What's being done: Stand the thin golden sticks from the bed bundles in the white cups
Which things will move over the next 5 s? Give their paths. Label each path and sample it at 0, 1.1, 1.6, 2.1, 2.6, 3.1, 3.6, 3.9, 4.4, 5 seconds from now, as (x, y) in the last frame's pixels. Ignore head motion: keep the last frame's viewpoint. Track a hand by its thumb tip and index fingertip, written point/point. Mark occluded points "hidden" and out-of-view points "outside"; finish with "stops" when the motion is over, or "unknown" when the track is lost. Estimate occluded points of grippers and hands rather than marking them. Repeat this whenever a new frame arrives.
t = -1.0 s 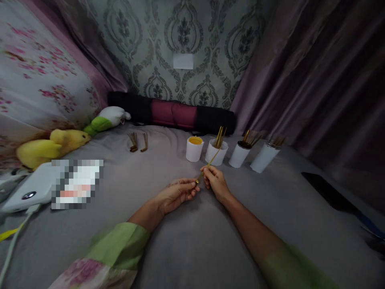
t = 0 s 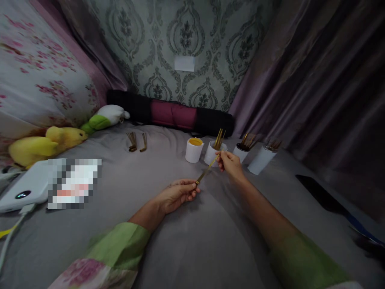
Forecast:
thin golden stick: (209, 167) (213, 168) (215, 164) (234, 147) (242, 131) (233, 133) (226, 137) (224, 139) stops
left hand: (198, 186)/(199, 183) (197, 185)/(198, 183) (194, 182)/(197, 180) (192, 180)/(195, 178) stops
right hand: (221, 150)/(217, 154) (228, 150)/(226, 155) (234, 144)/(232, 150) (258, 131)/(254, 135) (268, 111)/(260, 116) (247, 113)/(242, 118) (238, 119)/(235, 124) (234, 123)/(231, 127) (231, 128)/(228, 131) (229, 130)/(226, 134)

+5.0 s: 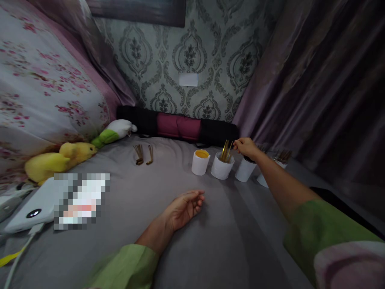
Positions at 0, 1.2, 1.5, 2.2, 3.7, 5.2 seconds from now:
right hand: (235, 141)/(232, 145) (231, 144)/(228, 147) (232, 145)/(229, 147) (229, 146)/(230, 151) (229, 152)/(226, 158) (210, 179)/(205, 186)

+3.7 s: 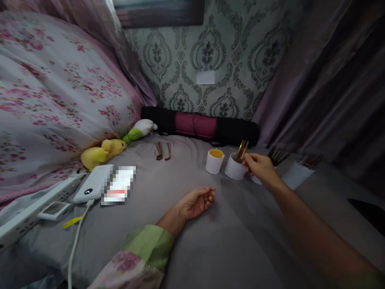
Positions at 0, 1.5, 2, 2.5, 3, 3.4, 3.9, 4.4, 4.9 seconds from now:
left hand: (210, 190)/(214, 189) (212, 186)/(214, 185) (202, 175)/(204, 174) (191, 166)/(190, 166) (181, 161)/(181, 160) (171, 158)/(172, 157) stops
right hand: (244, 154)/(240, 159) (223, 179)/(218, 185) stops

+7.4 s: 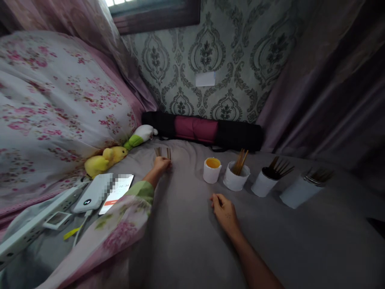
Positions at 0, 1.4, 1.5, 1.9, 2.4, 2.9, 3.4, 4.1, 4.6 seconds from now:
thin golden stick: hidden (179, 167) (181, 169) (184, 172) (191, 180) (190, 179) (194, 173) (203, 175) (212, 178)

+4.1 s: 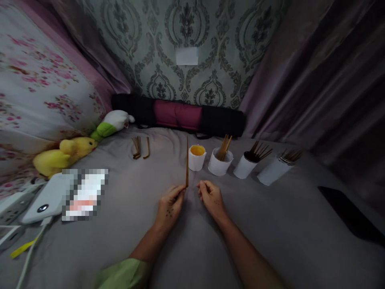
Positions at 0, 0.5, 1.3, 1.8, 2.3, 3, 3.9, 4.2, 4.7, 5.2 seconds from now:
thin golden stick: (187, 163) (197, 166) (205, 177) (206, 176) (207, 177) (209, 175) (211, 181) (211, 182) (211, 182) (214, 184)
left hand: (185, 192)/(190, 187) (185, 195)/(192, 189) (187, 197)/(193, 190) (187, 197)/(193, 191) (186, 196)/(192, 192) (191, 192)/(195, 192) (197, 204)/(200, 200) stops
right hand: (202, 182)/(197, 188) (203, 180)/(198, 185) (205, 180)/(198, 181) (199, 182)/(198, 182) (200, 182)/(197, 182) (202, 182)/(199, 184) (213, 178)/(209, 179) (218, 171)/(214, 173) (225, 161)/(220, 164) (233, 161)/(229, 165)

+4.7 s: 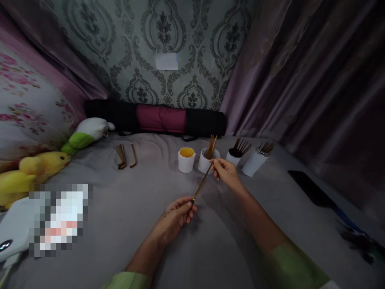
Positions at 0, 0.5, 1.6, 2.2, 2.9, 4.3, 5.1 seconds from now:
thin golden stick: (203, 181) (206, 182) (233, 143) (226, 142) (219, 146) (214, 147) (212, 147)
left hand: (193, 204)/(195, 200) (193, 202)/(195, 199) (183, 198)/(187, 194) stops
right hand: (214, 160)/(209, 163) (221, 158)/(217, 163) (254, 119)/(249, 127) (240, 122)/(235, 126) (226, 130)/(222, 134) (218, 135)/(217, 141) (216, 136)/(214, 138)

